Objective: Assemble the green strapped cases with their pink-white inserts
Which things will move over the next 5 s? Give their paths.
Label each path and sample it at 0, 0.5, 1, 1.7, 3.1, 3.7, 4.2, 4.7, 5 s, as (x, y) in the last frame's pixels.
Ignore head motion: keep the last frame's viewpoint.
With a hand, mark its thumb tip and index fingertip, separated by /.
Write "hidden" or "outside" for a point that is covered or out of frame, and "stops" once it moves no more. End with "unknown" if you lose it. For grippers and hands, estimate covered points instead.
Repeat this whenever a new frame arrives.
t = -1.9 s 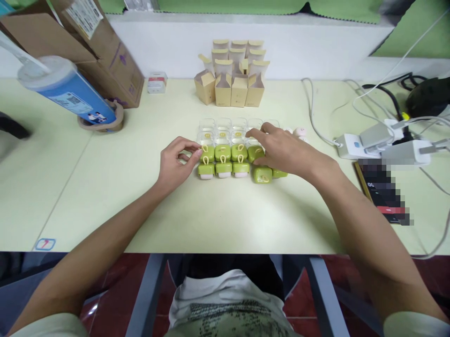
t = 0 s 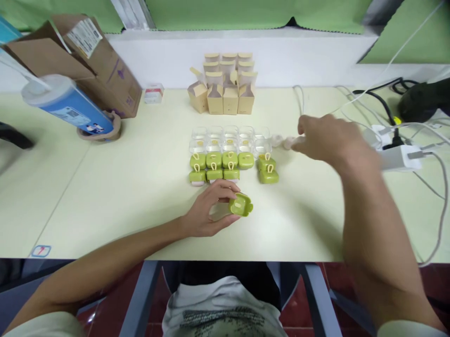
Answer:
green strapped case: (240, 205) (229, 196) (234, 195) hidden (231, 181) (236, 195) (237, 193) (225, 191) (247, 188)
pink-white insert: hidden (227, 184) (233, 191) (234, 199) (227, 186) (225, 197) (226, 194) (216, 195) (240, 198)
left hand: (239, 217)/(239, 199) (231, 206)/(217, 190) (234, 206)/(222, 191) (234, 208)/(218, 196) (234, 206)/(221, 179) (222, 193)/(220, 179) (223, 198)/(219, 175) (238, 210)/(233, 179) (232, 203)/(235, 186)
right hand: (289, 140)/(295, 132) (234, 187)/(218, 179) (241, 191)/(237, 196) (225, 197)/(233, 208) (227, 193)/(227, 182) (229, 206)/(221, 187) (232, 207)/(225, 183) (235, 198)/(234, 194) (250, 184)/(250, 182)

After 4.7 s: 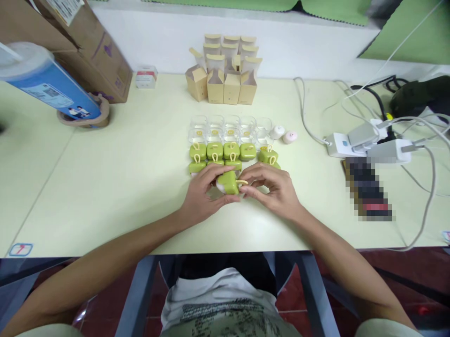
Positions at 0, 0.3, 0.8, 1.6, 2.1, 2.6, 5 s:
green strapped case: (228, 183) (252, 180) (238, 177) (236, 187) (248, 177) (246, 181) (249, 168)
pink-white insert: (220, 186) (245, 189) (230, 180) (228, 187) (237, 178) (236, 182) hidden
left hand: (242, 202)/(237, 170) (237, 195)/(240, 177) (241, 194)/(233, 173) (241, 205)/(231, 182) (234, 191)/(230, 191) (232, 188)/(226, 186) (295, 289)/(292, 279)
right hand: (240, 189)/(239, 185) (257, 174)/(256, 172) (246, 185)/(246, 167) (237, 205)/(232, 177) (245, 192)/(246, 167) (243, 195)/(244, 169) (254, 173)/(248, 168)

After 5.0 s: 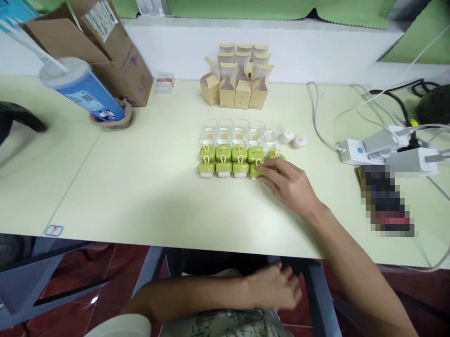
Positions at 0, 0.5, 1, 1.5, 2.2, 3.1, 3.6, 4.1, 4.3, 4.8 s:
green strapped case: (278, 172) (278, 172) (278, 172) (278, 172) (278, 172) (250, 175) (231, 176) (234, 184) (234, 188) (233, 188)
pink-white insert: (300, 141) (300, 141) (300, 141) (300, 141) (300, 141) (318, 145) (305, 156) (251, 181) (247, 185) (244, 182)
left hand: (298, 298)/(295, 287) (205, 185)/(200, 168) (207, 177)/(201, 162) (185, 127)/(184, 128) (209, 161)/(212, 159) (275, 219)/(284, 213) (242, 190)/(239, 166) (246, 203)/(243, 169) stops
right hand: (260, 175)/(254, 170) (261, 172)/(256, 170) (259, 171)/(256, 167) (273, 163)/(271, 158) (295, 146)/(308, 121) (318, 135)/(303, 131) (293, 156)/(285, 147) (250, 192)/(248, 169) (248, 194)/(242, 175) (247, 188)/(243, 172)

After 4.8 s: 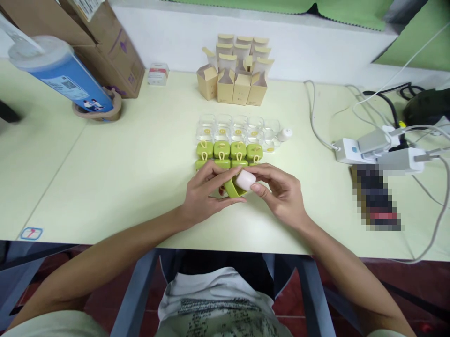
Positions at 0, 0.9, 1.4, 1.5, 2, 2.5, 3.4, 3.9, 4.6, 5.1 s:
green strapped case: (234, 186) (227, 184) (239, 178) (237, 181) (240, 187) (238, 181) (235, 182) (249, 182) (247, 187) (265, 179)
pink-white insert: (245, 180) (243, 178) (249, 172) (247, 175) (243, 183) (243, 179) (229, 182) (247, 190) (246, 197) (260, 185)
left hand: (248, 203)/(245, 167) (249, 197)/(241, 167) (246, 193)/(253, 165) (244, 190)/(251, 166) (247, 192)/(249, 176) (246, 191)/(248, 170) (244, 202)/(243, 170) (240, 189)/(234, 188) (237, 189)/(243, 179) (233, 179)/(236, 181)
right hand: (249, 186)/(245, 170) (244, 184)/(240, 172) (240, 190)/(245, 162) (238, 194)/(248, 166) (251, 189)/(242, 173) (250, 187)/(243, 169) (247, 186)/(250, 187) (263, 178)/(262, 181) (257, 179)/(253, 181) (276, 177)/(258, 163)

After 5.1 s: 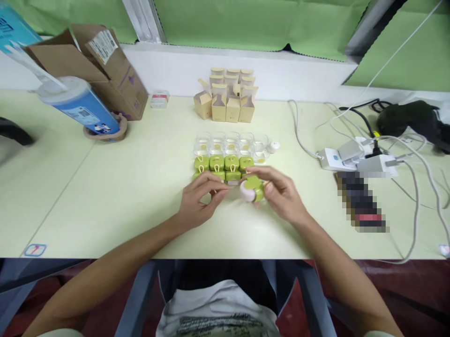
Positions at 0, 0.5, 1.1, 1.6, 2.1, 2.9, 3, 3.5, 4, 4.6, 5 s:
green strapped case: (255, 187) (269, 165) (265, 166) (263, 164) (261, 165) (263, 172) (263, 171) (260, 166) stops
green strapped case: (277, 200) (277, 200) (277, 200) (277, 200) (277, 200) (283, 201) (281, 203) (281, 208) (281, 207) (273, 210) (226, 185)
pink-white insert: (274, 147) (274, 147) (274, 147) (274, 147) (274, 147) (274, 147) (274, 147) (274, 147) (274, 147) (273, 148) (291, 138)
left hand: (226, 188)/(229, 190) (184, 153)/(185, 158) (195, 163)/(197, 161) (195, 163)/(197, 161) (239, 203)/(244, 203) (270, 217)/(277, 211) (272, 218)/(276, 212) (273, 219)/(276, 213) (271, 217)/(277, 213) (271, 221)/(280, 217) (235, 202)/(227, 179)
right hand: (261, 185)/(247, 173) (261, 173)/(261, 160) (258, 172)/(256, 159) (257, 172)/(255, 155) (282, 155)/(276, 138) (264, 179)/(259, 165) (265, 175)/(258, 165) (265, 164)/(261, 163) (264, 162)/(260, 155) (272, 157)/(271, 142) (295, 142)/(293, 130)

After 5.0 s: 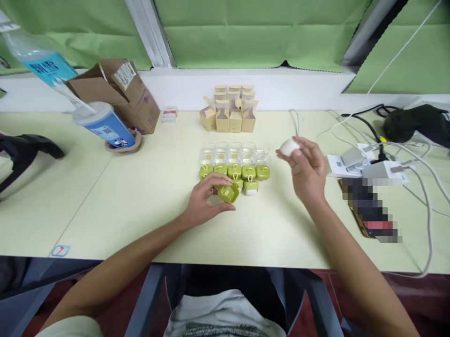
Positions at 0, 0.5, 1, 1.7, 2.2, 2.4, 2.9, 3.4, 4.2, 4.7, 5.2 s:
green strapped case: (228, 192) (229, 193) (231, 193) (232, 201) (241, 202) (243, 202) (246, 200) (242, 194) (242, 198) (238, 200) (242, 204)
pink-white insert: (289, 147) (242, 193) (242, 192) (236, 195) (236, 195) (238, 197) (239, 200) (234, 192) (232, 195) (242, 195) (243, 200)
left hand: (236, 209)/(229, 186) (240, 205)/(235, 179) (242, 211)/(238, 182) (244, 210)/(239, 189) (241, 203)/(241, 187) (242, 205)/(244, 192) (244, 209)/(245, 196) (239, 200)/(241, 186) (241, 207)/(238, 186) (238, 204)/(240, 188) (232, 199)/(239, 195)
right hand: (292, 151)/(291, 140) (244, 198)/(241, 183) (245, 196)/(241, 184) (238, 206)/(234, 185) (244, 202)/(239, 190) (247, 200)/(240, 196) (245, 201)/(240, 198) (237, 208)/(236, 185) (240, 207)/(237, 190) (236, 210)/(234, 187) (238, 209)/(234, 194)

